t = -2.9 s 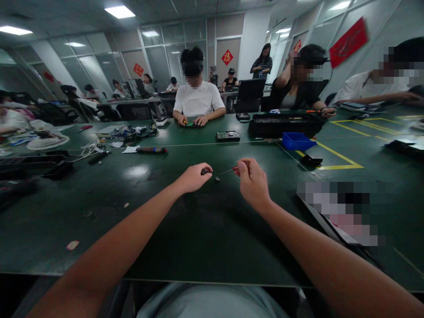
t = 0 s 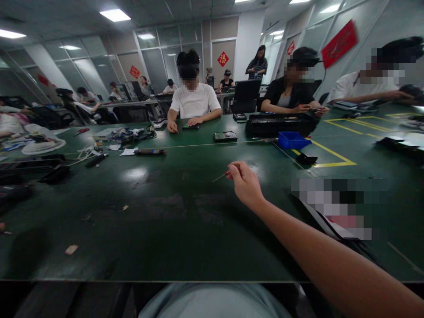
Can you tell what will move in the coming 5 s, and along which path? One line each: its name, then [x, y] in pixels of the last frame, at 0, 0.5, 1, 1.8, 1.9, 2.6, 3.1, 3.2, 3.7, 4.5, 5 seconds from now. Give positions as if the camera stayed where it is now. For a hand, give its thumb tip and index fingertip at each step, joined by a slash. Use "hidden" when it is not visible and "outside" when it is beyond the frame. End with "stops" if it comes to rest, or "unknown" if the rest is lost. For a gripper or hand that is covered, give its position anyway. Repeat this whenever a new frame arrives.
thin red-handled screwdriver: [225, 174] [226, 174] [226, 174] [223, 183] [222, 185] [221, 175] [221, 176] [221, 177] [221, 178] [221, 175] [226, 175]
black cylindrical device with silver rim: hidden hidden [43, 192] [199, 170] [202, 177] [202, 182] stops
right hand: [231, 166]/[228, 169] [232, 166]/[228, 169] [231, 166]/[228, 169] [223, 170]/[226, 178] [221, 172]/[226, 179] [226, 170]/[224, 169] [224, 172]/[224, 176] [225, 172]/[222, 175] [225, 171]/[220, 174] [227, 169]/[224, 170] [234, 163]/[231, 169]

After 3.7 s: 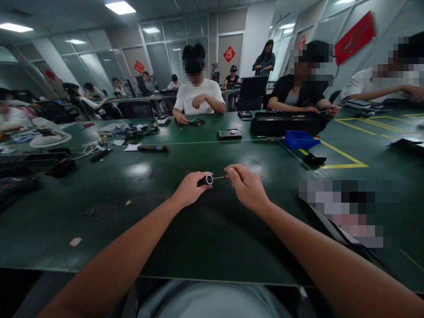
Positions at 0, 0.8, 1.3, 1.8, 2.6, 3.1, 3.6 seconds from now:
thin red-handled screwdriver: [225, 177] [225, 173] [230, 173] [227, 174] [231, 173] stops
left hand: [211, 185]/[213, 175] [211, 185]/[213, 175] [212, 187]/[216, 176] [212, 187]/[216, 176] [211, 182]/[211, 169] [214, 176]/[209, 176] [217, 186]/[216, 184]
right hand: [229, 169]/[224, 172] [231, 167]/[229, 168] [239, 161]/[235, 167] [233, 166]/[230, 170] [238, 164]/[235, 168] stops

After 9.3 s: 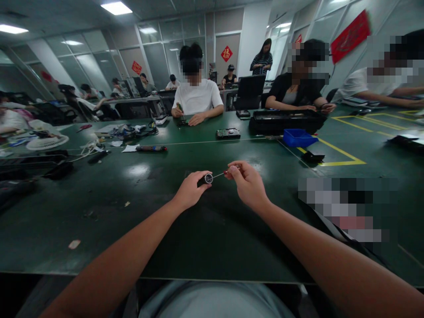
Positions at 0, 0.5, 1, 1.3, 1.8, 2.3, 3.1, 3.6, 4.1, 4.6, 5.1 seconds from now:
thin red-handled screwdriver: [225, 173] [225, 171] [224, 176] [222, 176] [224, 176] [224, 177] [224, 176] [230, 172] [230, 171] stops
black cylindrical device with silver rim: [205, 179] [205, 179] [205, 180] [204, 179] [205, 180] [204, 179] [204, 180] [209, 180] [205, 179] [198, 172] [220, 195]
small round metal insert: [209, 178] [208, 177] [209, 179] [208, 178] [208, 179] [207, 178] [208, 178] [212, 180] [218, 195] [218, 195] hidden
left hand: [210, 184]/[213, 174] [209, 183]/[212, 172] [210, 185]/[213, 174] [209, 184]/[211, 172] [210, 185]/[212, 173] [209, 183]/[211, 172] [210, 185]/[212, 173] [212, 185]/[216, 173] [209, 184]/[211, 176] [209, 170]/[208, 172] [226, 201]/[226, 193]
right hand: [231, 166]/[228, 167] [233, 165]/[230, 167] [226, 168]/[238, 182] [223, 173]/[232, 180] [228, 171]/[223, 168] [228, 171]/[225, 174] [229, 168]/[225, 175] [239, 160]/[234, 167] [241, 160]/[238, 165] stops

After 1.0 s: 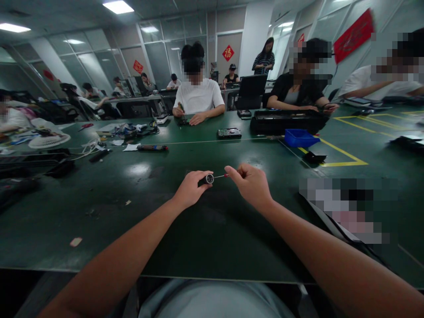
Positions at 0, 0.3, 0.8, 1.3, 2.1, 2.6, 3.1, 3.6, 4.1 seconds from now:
thin red-handled screwdriver: [225, 175] [223, 175] [225, 175] [224, 176] [225, 175] [231, 171] [231, 171] stops
black cylindrical device with silver rim: [206, 179] [205, 179] [205, 179] [205, 179] [205, 179] [209, 179] [205, 178] [199, 171] [221, 194]
small round metal insert: [210, 178] [209, 177] [209, 178] [208, 177] [209, 177] [213, 178] [219, 194] [219, 194] hidden
left hand: [210, 185]/[214, 173] [209, 183]/[212, 172] [210, 184]/[213, 172] [209, 183]/[212, 171] [210, 184]/[212, 172] [213, 184]/[217, 172] [209, 183]/[212, 175] [210, 169]/[209, 171] [227, 200]/[227, 193]
right hand: [227, 167]/[239, 182] [224, 173]/[232, 180] [229, 170]/[224, 168] [228, 170]/[226, 173] [230, 167]/[226, 174] [240, 159]/[235, 166] [242, 159]/[239, 165] stops

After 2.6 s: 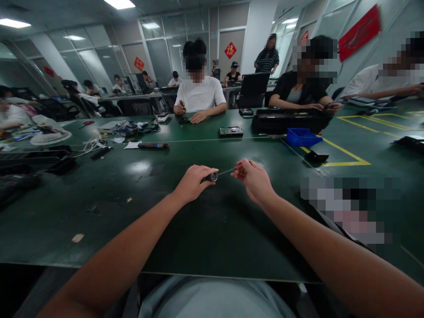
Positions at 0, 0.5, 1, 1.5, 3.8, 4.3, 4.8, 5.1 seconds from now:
black cylindrical device with silver rim: [210, 178] [206, 176] [200, 169] [221, 193] hidden hidden [57, 176] [135, 161]
small round metal insert: [214, 177] [221, 192] [221, 192] hidden hidden hidden hidden hidden
left hand: [213, 182]/[218, 171] [210, 182]/[213, 173] [211, 168]/[210, 169] [228, 199]/[227, 191] unknown

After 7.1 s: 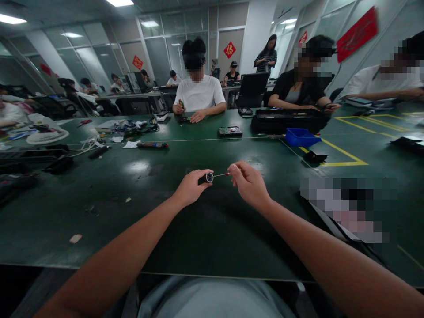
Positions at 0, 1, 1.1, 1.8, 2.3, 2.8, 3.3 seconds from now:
black cylindrical device with silver rim: [206, 178] [208, 180] [208, 180] [208, 182] [208, 181] [202, 169] [213, 188]
small round metal insert: [210, 177] [212, 179] [212, 179] [212, 181] [216, 183] [218, 188] [218, 188]
left hand: [211, 183]/[214, 172] [211, 185]/[216, 174] [211, 184]/[216, 174] [211, 185]/[216, 174] [210, 186]/[216, 176] [208, 171]/[208, 164] [221, 192]/[220, 185]
right hand: [232, 167]/[228, 174] [237, 161]/[233, 167] [236, 163]/[232, 167] [235, 164]/[232, 168] [232, 166]/[230, 170] [235, 165]/[232, 168] [236, 164]/[233, 167]

